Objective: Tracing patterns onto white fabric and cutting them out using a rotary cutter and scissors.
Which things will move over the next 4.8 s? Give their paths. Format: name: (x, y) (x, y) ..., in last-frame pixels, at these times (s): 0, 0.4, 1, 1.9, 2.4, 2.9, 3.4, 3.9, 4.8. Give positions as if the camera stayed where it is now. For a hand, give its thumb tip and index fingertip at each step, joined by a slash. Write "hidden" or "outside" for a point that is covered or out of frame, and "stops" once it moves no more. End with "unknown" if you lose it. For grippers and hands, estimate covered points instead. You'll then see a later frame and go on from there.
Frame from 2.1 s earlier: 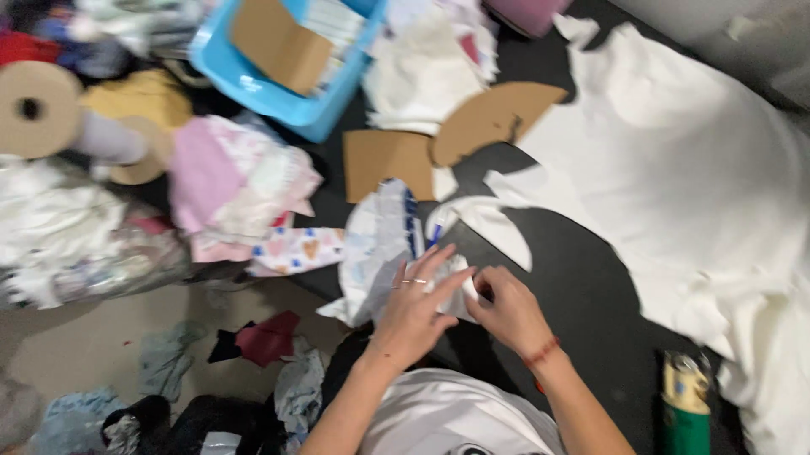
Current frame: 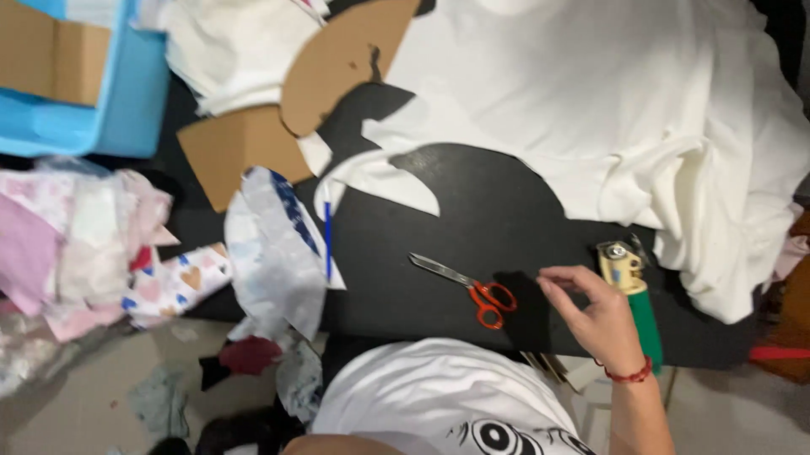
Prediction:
orange-handled scissors: (471, 287) (471, 287) (471, 287) (549, 203) (456, 202) (408, 219) (427, 261) (460, 268) (528, 235)
large white fabric: (595, 114) (595, 114) (595, 114) (595, 114) (595, 114) (595, 114) (595, 114) (595, 114) (607, 86)
white fabric scrap strip: (380, 181) (380, 181) (380, 181) (423, 191) (393, 211) (384, 248) (186, 310) hidden hidden
right hand: (546, 287)/(543, 277) (638, 251)/(644, 241) (519, 297)/(520, 285) (545, 219)/(517, 230) (451, 230)/(467, 228) (426, 249)/(430, 241) (454, 277)/(456, 257) (496, 291)/(491, 260) (668, 201)/(643, 215)

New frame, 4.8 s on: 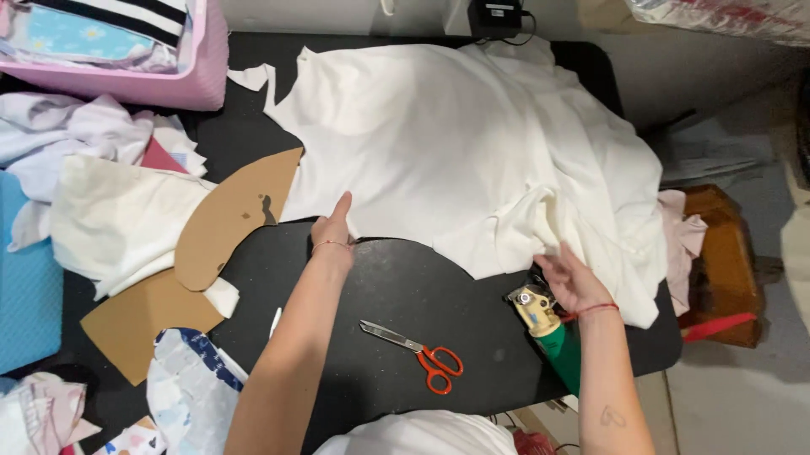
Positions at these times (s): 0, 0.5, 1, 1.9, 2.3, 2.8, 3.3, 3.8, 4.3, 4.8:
orange-handled scissors: (418, 351) (418, 351) (418, 351) (418, 351) (418, 351) (418, 351) (418, 351) (408, 348) (423, 373) (423, 373)
large white fabric: (475, 164) (512, 108) (450, 250) (455, 238) (452, 195) (447, 193) (453, 196) stops
left hand: (350, 197)/(338, 214) (248, 60)/(281, 37) (308, 356)/(297, 331) (323, 381)/(331, 378) (302, 322)/(316, 309) (296, 315)/(309, 312) (326, 349)/(302, 329) (316, 361)/(305, 348) (401, 296)/(408, 272) (308, 310)/(310, 299)
right hand: (558, 240)/(547, 255) (746, 146)/(728, 99) unknown

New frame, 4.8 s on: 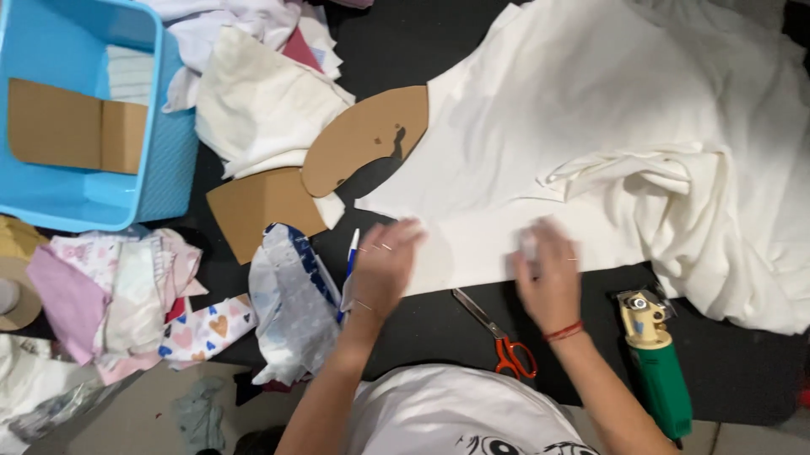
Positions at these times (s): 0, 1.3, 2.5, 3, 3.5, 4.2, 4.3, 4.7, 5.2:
blue pen: (349, 265) (630, 267) (497, 204) (562, 194) (563, 195) (558, 194) (557, 193) (574, 195) (526, 242)
curved cardboard template: (364, 135) (520, 256) (474, 252) (486, 244) (478, 245) stops
left hand: (413, 242)/(417, 231) (433, 236)/(437, 227) (482, 313)/(495, 289) (481, 312)/(490, 271) (480, 309)/(487, 271) (462, 292)/(479, 269) stops
right hand: (508, 256)/(523, 235) (655, 272)/(601, 262) (506, 219)/(504, 211) (538, 216)/(552, 201) (534, 215)/(544, 201) (531, 213)/(542, 202) (532, 211)/(543, 199) (560, 201)/(578, 183) (497, 250)/(505, 221)

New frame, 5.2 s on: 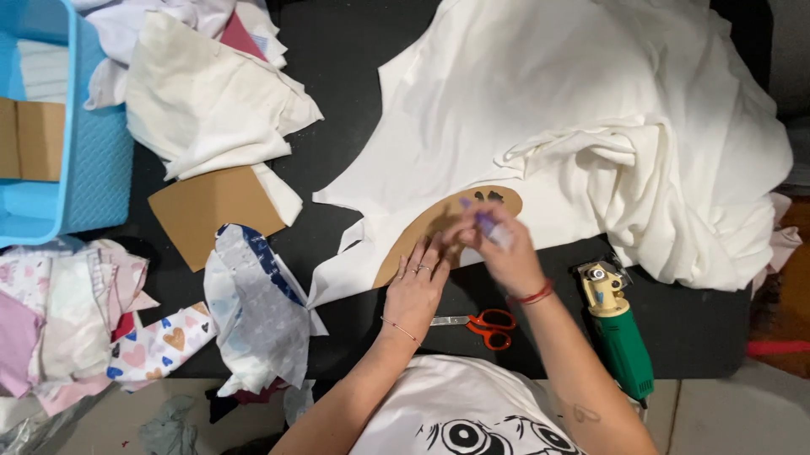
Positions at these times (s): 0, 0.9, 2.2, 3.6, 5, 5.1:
green electric rotary cutter: (618, 329) (618, 329) (618, 329) (624, 337) (357, 390) (350, 386)
blue pen: (486, 222) (467, 204) (547, 234) (543, 293) stops
curved cardboard template: (439, 227) (435, 229) (435, 229) (309, 177) (255, 169) (255, 169)
left hand: (433, 278)/(449, 253) (435, 279)/(448, 252) (473, 229)/(508, 206) (326, 245)/(345, 214) (340, 292)/(348, 258) (338, 292)/(347, 258)
right hand: (458, 233)/(463, 204) (452, 207)/(453, 204) (538, 226)/(543, 220) (586, 327)/(628, 308) (345, 389)/(375, 374) (337, 381)/(367, 372)

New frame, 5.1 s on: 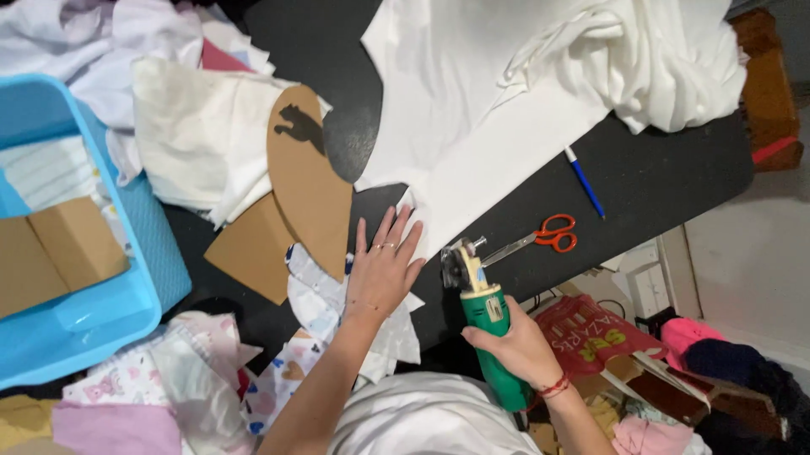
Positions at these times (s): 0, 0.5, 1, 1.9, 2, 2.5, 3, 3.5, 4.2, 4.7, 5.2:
green electric rotary cutter: (490, 322) (463, 321) (456, 305) (454, 224) (455, 214) (476, 169) (493, 281) (551, 264) (562, 241) (541, 229) (528, 203)
left hand: (423, 259)/(419, 224) (419, 260)/(417, 225) (419, 261)/(416, 224) (406, 260)/(417, 221) (406, 259)/(416, 221) (407, 262)/(419, 221) (371, 213)/(384, 179) (452, 236)/(457, 219) (459, 244)/(470, 231) stops
right hand: (466, 329)/(481, 313) (438, 314)/(465, 309) (434, 299)/(460, 297) (433, 210)/(461, 227) (435, 198)/(461, 217) (468, 149)/(477, 169) (475, 296)/(484, 271) (528, 267)/(542, 260) (531, 250)/(546, 235) (509, 228)/(528, 229) (494, 187)/(514, 208)

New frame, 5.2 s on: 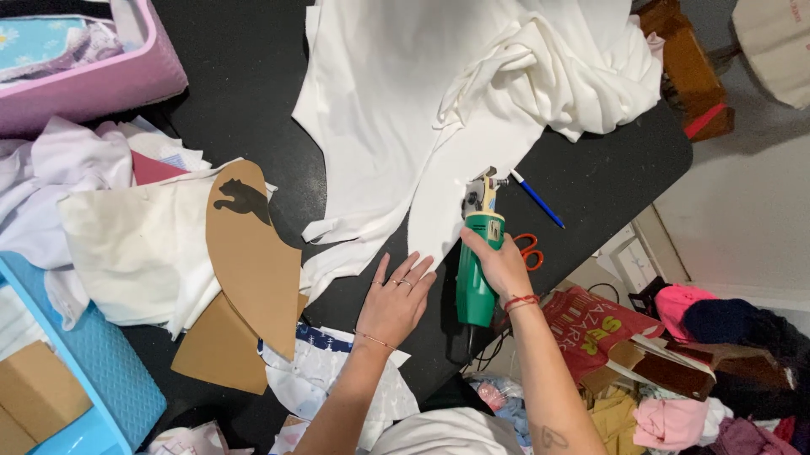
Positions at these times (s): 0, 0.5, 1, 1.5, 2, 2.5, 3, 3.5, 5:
green electric rotary cutter: (478, 249) (482, 221) (516, 200) (541, 172) (539, 142) (524, 116) (502, 107) (481, 108) (611, 191)
curved white fabric cutout: hidden hidden (443, 204) (443, 204) (443, 204) (443, 204) (443, 204) (443, 204) (426, 249)
left hand: (425, 290)/(434, 275) (425, 289)/(433, 274) (425, 285)/(430, 269) (435, 282)/(429, 279) (439, 277)/(432, 277) (439, 274)/(428, 280) (441, 277)/(427, 280) (442, 277)/(428, 280) (428, 326)/(420, 320)
right hand: (446, 233)/(474, 243) (446, 202)/(475, 217) (480, 200)/(498, 204) (519, 183)/(529, 166) (531, 169)/(528, 128) (532, 144)/(507, 114) (520, 127)/(482, 102) (504, 129)/(463, 112) (604, 217)/(622, 182)

